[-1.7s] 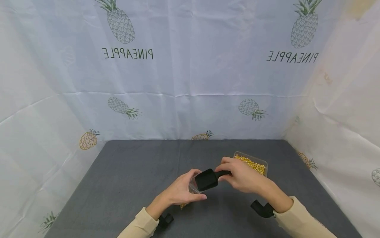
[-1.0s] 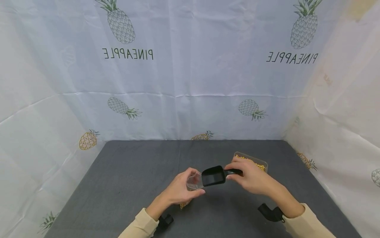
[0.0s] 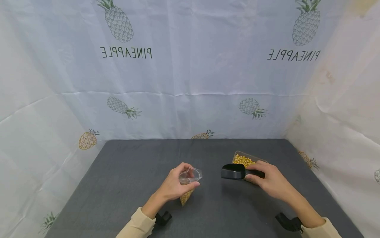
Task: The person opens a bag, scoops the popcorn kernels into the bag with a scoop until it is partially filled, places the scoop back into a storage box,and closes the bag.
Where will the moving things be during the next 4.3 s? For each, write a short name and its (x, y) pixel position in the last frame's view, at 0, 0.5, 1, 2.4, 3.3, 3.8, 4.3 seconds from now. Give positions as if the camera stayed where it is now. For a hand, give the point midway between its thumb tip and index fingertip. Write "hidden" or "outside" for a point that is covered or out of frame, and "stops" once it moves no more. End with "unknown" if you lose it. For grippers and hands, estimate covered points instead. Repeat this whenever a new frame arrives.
black plastic scoop: (235, 172) (244, 171) (253, 170) (260, 169) (257, 169) (254, 168) (252, 168)
left hand: (196, 179) (196, 179) (197, 178) (197, 179) (201, 181) stops
right hand: (247, 175) (256, 175) (265, 174) (271, 173) (265, 174) (260, 174) (258, 173)

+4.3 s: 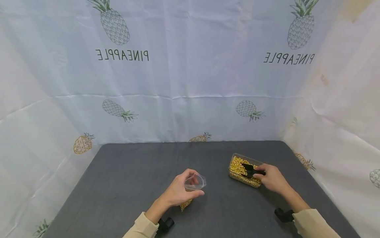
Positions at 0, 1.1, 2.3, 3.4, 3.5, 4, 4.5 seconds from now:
black plastic scoop: (250, 171) (258, 170) (253, 168) (240, 167) (239, 167) (230, 169) (222, 169)
right hand: (256, 176) (268, 176) (264, 173) (251, 173) (250, 173) (242, 173) (235, 172)

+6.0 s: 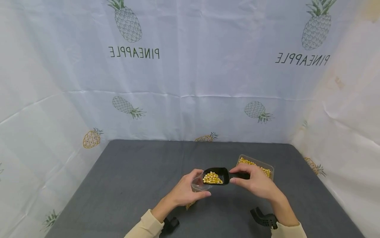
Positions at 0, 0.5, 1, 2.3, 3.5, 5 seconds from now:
black plastic scoop: (218, 176) (216, 180) (216, 183) (216, 178) (219, 175) (248, 172)
clear plastic bag with kernels: (198, 186) (198, 189) (200, 191) (199, 188) (199, 185) (187, 181)
left hand: (207, 184) (210, 187) (212, 190) (209, 185) (208, 184) (194, 178)
right hand: (231, 179) (228, 183) (227, 186) (228, 183) (230, 181) (260, 177)

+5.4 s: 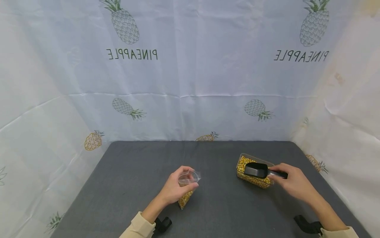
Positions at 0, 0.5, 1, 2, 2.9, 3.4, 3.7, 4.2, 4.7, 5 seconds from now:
black plastic scoop: (258, 171) (267, 172) (271, 175) (264, 175) (258, 174) (257, 173) (257, 173) (258, 173) (263, 173) (265, 174)
right hand: (270, 176) (280, 176) (283, 177) (273, 178) (265, 179) (263, 179) (263, 178) (264, 178) (270, 177) (275, 179)

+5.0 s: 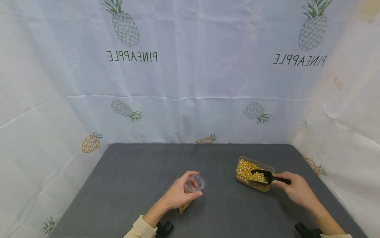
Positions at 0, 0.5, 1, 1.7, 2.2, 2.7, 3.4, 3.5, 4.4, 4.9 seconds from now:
black plastic scoop: (264, 177) (264, 177) (261, 175) (252, 172) (243, 175) (234, 180) (226, 180) (225, 179) (214, 178) (211, 180)
right hand: (275, 182) (277, 183) (274, 181) (265, 178) (256, 180) (247, 183) (239, 181) (238, 181) (227, 181) (222, 182)

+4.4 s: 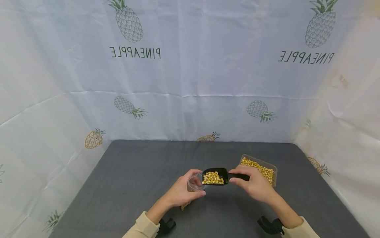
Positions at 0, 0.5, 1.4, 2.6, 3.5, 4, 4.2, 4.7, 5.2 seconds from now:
black plastic scoop: (217, 177) (213, 178) (211, 179) (206, 181) (213, 181) (220, 179) (223, 179) (231, 179) (239, 181)
right hand: (229, 179) (224, 181) (222, 180) (216, 184) (224, 184) (232, 182) (235, 183) (243, 183) (252, 184)

